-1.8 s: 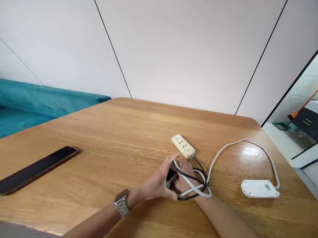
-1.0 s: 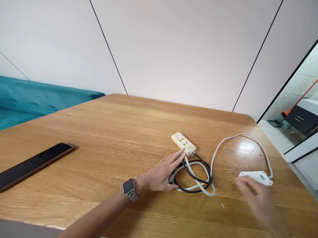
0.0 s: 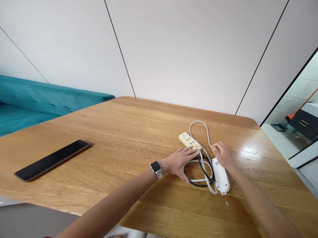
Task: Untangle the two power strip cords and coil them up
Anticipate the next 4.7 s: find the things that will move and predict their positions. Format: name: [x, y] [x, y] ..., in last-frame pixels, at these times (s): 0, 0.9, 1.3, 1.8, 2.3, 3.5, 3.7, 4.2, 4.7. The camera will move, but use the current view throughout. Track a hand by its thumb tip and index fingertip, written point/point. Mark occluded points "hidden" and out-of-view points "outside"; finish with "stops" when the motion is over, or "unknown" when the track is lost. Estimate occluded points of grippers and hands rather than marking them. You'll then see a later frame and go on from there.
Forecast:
cream power strip with black cord: [190, 142] [190, 140] [191, 141] [173, 128] [137, 117] stops
white power strip with white cord: [221, 176] [218, 162] [216, 168] [195, 141] [161, 110] stops
left hand: [189, 186]/[201, 153] [210, 185]/[210, 148] [221, 187]/[222, 154] [200, 151]/[196, 133] [174, 127]/[164, 117] [228, 190]/[231, 165] [248, 230]/[262, 199] [246, 214]/[256, 187] [252, 215]/[266, 198]
right hand: [212, 147]/[212, 150] [218, 162]/[218, 154] [219, 163]/[218, 156] [228, 158]/[227, 160] [228, 156]/[227, 159] [223, 143]/[228, 149] [219, 144]/[225, 149] stops

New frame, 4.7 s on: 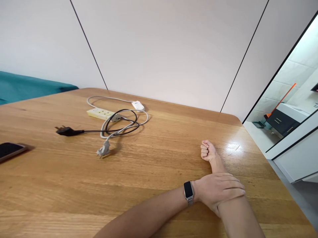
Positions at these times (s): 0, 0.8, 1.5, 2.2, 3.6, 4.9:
left hand: [231, 213]/[244, 193] [229, 208]/[245, 193] [233, 214]/[247, 200] [234, 211]/[248, 197] [191, 164]/[184, 167] [184, 147]/[201, 149]
right hand: [202, 141]/[208, 147] [202, 142]/[209, 148] [202, 135]/[204, 142] [194, 143]/[201, 147] [191, 156]/[198, 164] [186, 161]/[191, 164]

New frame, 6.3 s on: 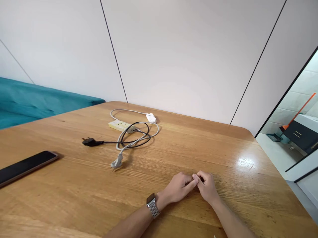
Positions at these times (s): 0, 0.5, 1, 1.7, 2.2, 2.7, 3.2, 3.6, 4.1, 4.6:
left hand: [198, 179]/[187, 190] [198, 187]/[185, 194] [199, 189]/[186, 196] [199, 193]/[191, 197] [198, 194]/[188, 199] [198, 195]/[188, 198] [197, 196]/[187, 198] stops

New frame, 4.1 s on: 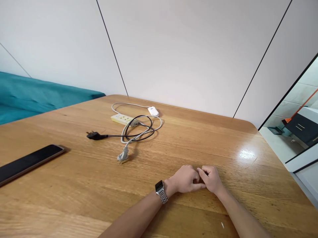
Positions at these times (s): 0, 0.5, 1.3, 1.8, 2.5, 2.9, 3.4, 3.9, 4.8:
left hand: [204, 186]/[193, 188] [203, 187]/[192, 188] [202, 186]/[193, 188] [202, 186]/[194, 188] [202, 182]/[194, 184] [201, 181]/[194, 183] [175, 148]/[171, 144] [145, 140]/[136, 139] unknown
right hand: [198, 169]/[206, 178] [198, 170]/[207, 178] [198, 169]/[206, 177] [198, 169]/[206, 178] [199, 166]/[207, 177] [199, 166]/[206, 177] [200, 166]/[205, 176] [199, 168]/[207, 178] [191, 187]/[196, 183]

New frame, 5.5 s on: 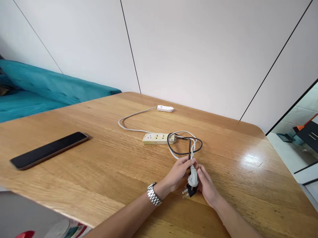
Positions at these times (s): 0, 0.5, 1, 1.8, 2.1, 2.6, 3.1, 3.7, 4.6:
cream power strip with black cord: [158, 138] [159, 138] [157, 137] [159, 137] [157, 137] [153, 137] [157, 143] [160, 146] [158, 149]
left hand: [197, 159]/[194, 166] [184, 150]/[178, 159] [182, 140]/[184, 130] [183, 189]/[190, 171] [175, 158]/[172, 151] [181, 142]/[175, 137] [200, 142]/[200, 133] [201, 138]/[205, 140] [210, 163]/[204, 158]
right hand: [198, 169]/[193, 172] [195, 173]/[188, 182] [198, 176]/[188, 183] [188, 153]/[171, 160] [193, 141]/[195, 147] [194, 140]/[194, 140] [192, 138]/[190, 133] [200, 147]/[200, 143] [222, 114]/[219, 114]

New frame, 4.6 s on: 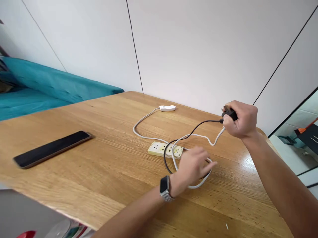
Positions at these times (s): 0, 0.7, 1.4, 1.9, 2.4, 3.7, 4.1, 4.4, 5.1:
left hand: [215, 165]/[208, 160] [212, 137]/[216, 136] [196, 152]/[199, 149] [198, 158]/[201, 149] [202, 159]/[206, 154] [182, 146]/[183, 146] [164, 186]/[163, 189] [173, 167]/[177, 167] [195, 146]/[193, 146]
right hand: [229, 115]/[226, 116] [242, 147]/[232, 120] [208, 149]/[207, 148] [213, 144]/[213, 147] [228, 145]/[223, 144] unknown

